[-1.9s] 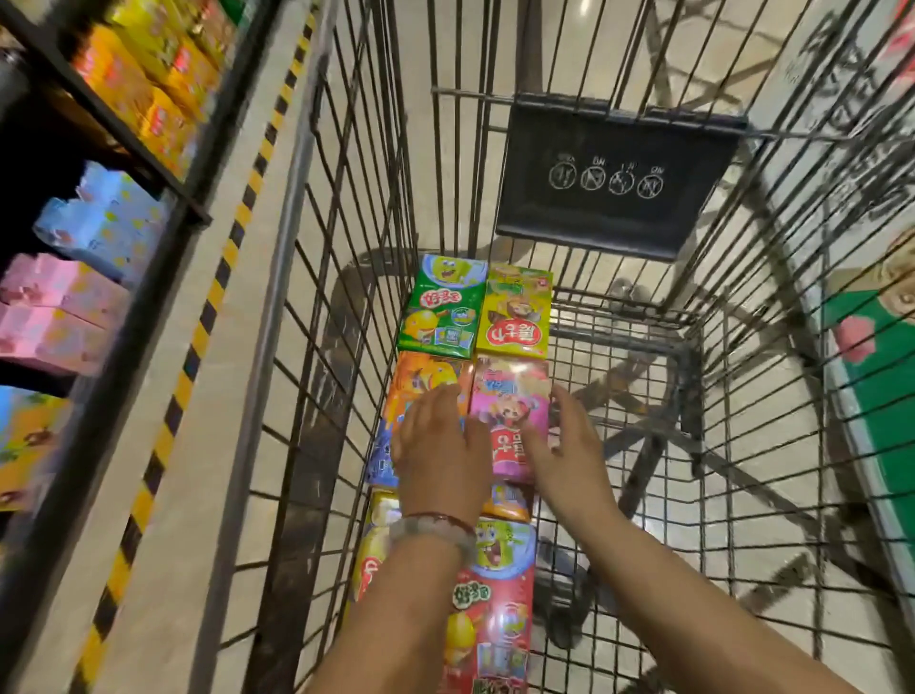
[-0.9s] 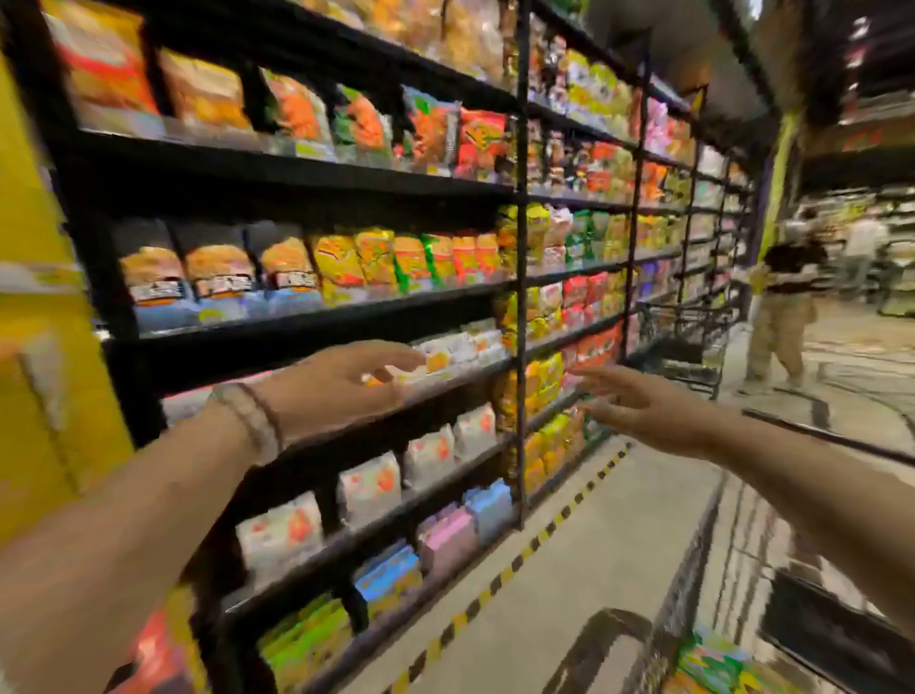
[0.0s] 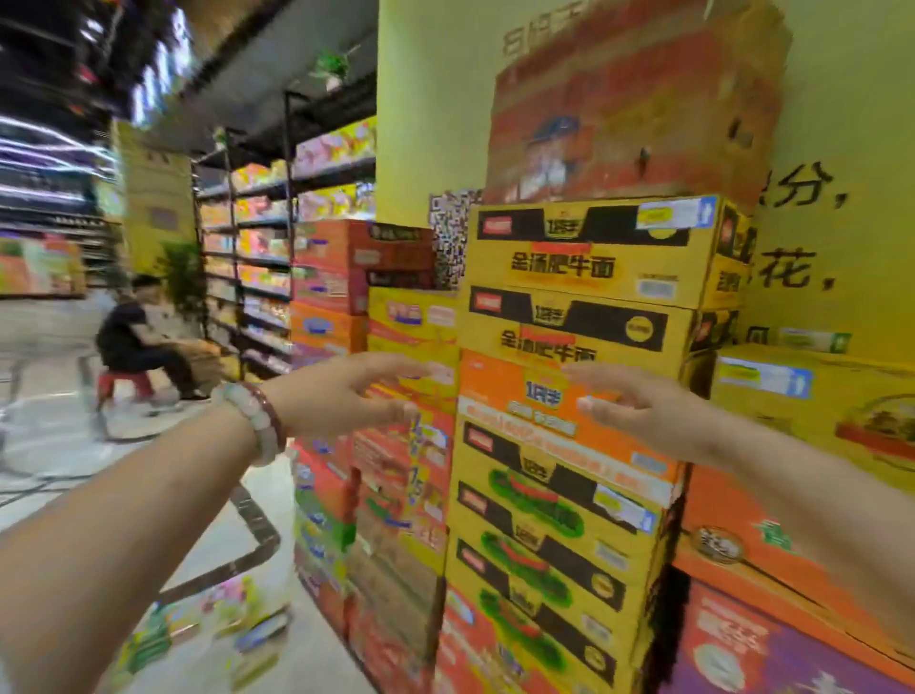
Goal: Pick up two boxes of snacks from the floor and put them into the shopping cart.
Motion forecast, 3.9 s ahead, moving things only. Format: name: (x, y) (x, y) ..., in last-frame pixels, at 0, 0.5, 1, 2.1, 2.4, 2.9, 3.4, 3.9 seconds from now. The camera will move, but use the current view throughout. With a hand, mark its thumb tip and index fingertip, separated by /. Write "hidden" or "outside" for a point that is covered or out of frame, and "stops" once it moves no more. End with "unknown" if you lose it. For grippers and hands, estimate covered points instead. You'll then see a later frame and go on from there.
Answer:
pink mushroom chocolate snack box: hidden hidden (61, 693) (61, 693) (61, 693) outside outside (47, 541)
left hand: (403, 401)/(429, 361) (124, 384)/(152, 341) (121, 390)/(129, 358) (11, 511)/(4, 508) (29, 634)/(19, 637) outside outside outside
right hand: (547, 393)/(528, 358) (250, 369)/(235, 338) (215, 362)/(197, 342) (62, 498)/(52, 493) (64, 620)/(53, 613) outside/(51, 692) outside/(55, 692) (36, 535)/(43, 538)

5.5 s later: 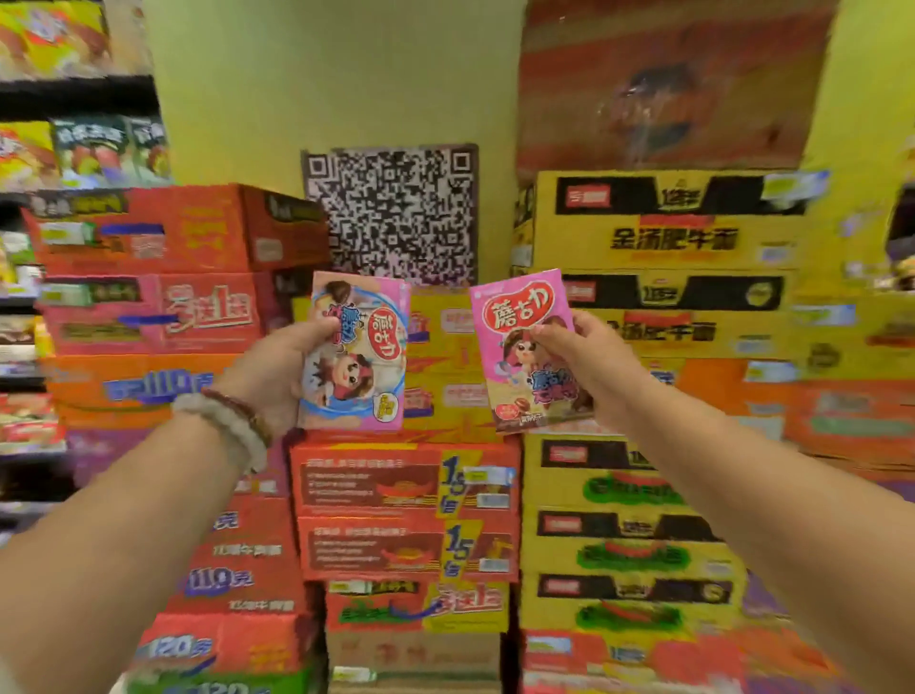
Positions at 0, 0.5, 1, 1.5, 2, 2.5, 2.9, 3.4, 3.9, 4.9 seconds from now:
pink snack box with blue ring: (356, 352) (758, 335) outside outside outside outside outside outside outside outside
pink mushroom chocolate snack box: (530, 351) outside outside outside outside outside outside outside outside outside
left hand: (338, 325)/(365, 341) (777, 306)/(786, 326) outside outside outside outside outside outside outside outside
right hand: (531, 323)/(536, 320) outside outside outside outside outside outside outside outside outside

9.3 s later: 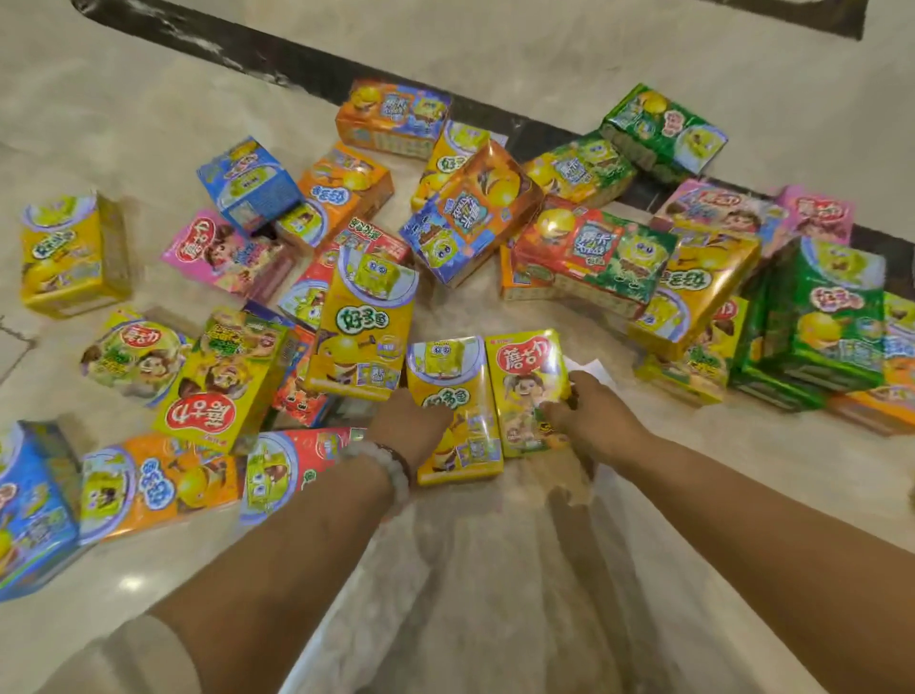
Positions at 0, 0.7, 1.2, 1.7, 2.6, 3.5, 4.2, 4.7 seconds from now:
yellow SpongeBob snack box: (453, 408) (483, 257) hidden hidden hidden hidden hidden hidden
yellow-green mushroom chocolate snack box: (530, 391) (627, 261) hidden hidden hidden hidden hidden hidden
left hand: (444, 406)/(427, 419) (495, 249)/(478, 241) unknown
right hand: (529, 400)/(547, 388) (605, 224)/(618, 224) unknown

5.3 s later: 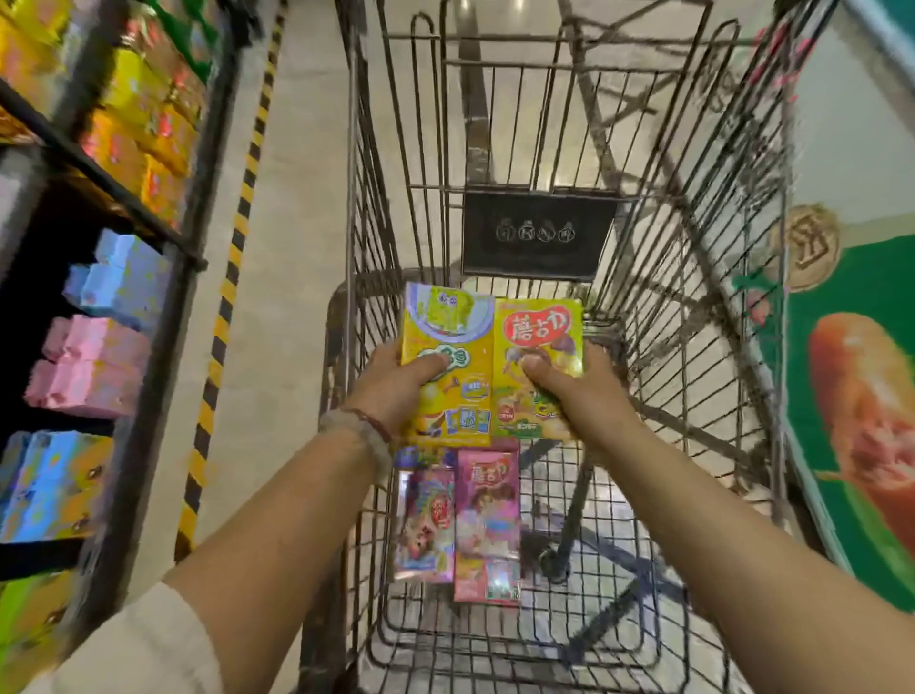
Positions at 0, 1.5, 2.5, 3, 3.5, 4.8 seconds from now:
yellow SpongeBob snack box: (448, 365) (424, 318) (441, 622) hidden hidden hidden
yellow-green mushroom chocolate snack box: (538, 369) (482, 322) (528, 443) hidden hidden hidden
left hand: (444, 357)/(438, 349) (457, 346)/(447, 326) unknown
right hand: (523, 358)/(541, 350) (487, 327)/(506, 300) (386, 69)/outside unknown

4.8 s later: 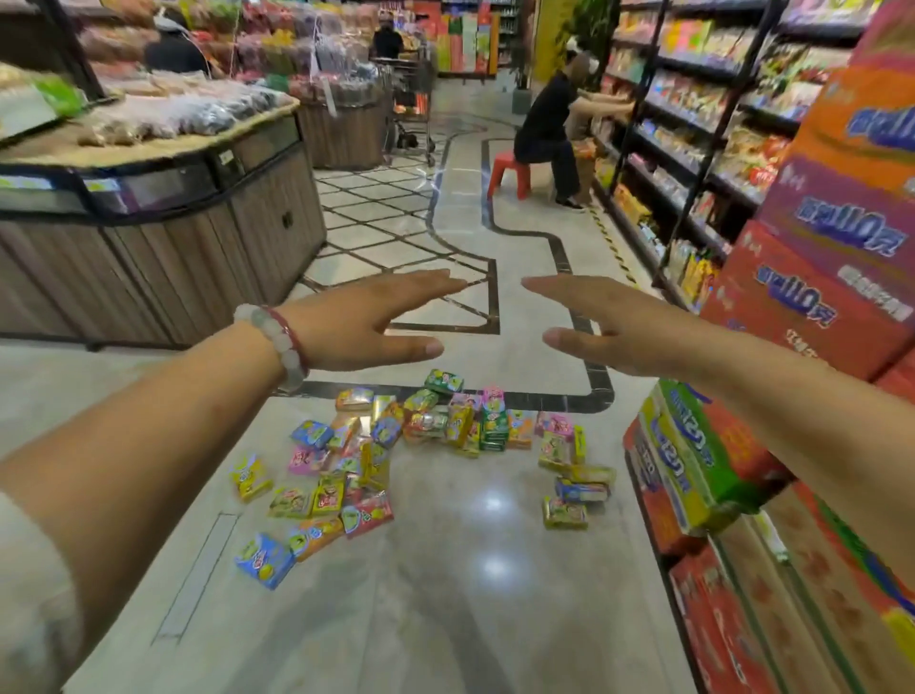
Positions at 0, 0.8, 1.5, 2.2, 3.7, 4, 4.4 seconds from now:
red and green SpongeBob snack box: (425, 424) (425, 424) (425, 424) (430, 415) (499, 64) (585, 40) outside
yellow SpongeBob snack box: (457, 424) (457, 424) (457, 424) (460, 417) (575, 69) (705, 49) hidden
left hand: (445, 346)/(470, 270) (430, 316)/(431, 300) (422, 421)/(419, 426) (427, 417)/(427, 418) (494, 41)/(506, 49) (576, 4)/(593, 18) outside
right hand: (541, 325)/(519, 268) (459, 313)/(455, 302) (460, 413)/(463, 410) (463, 413)/(462, 410) (594, 53)/(593, 64) (723, 9)/(751, 34) unknown

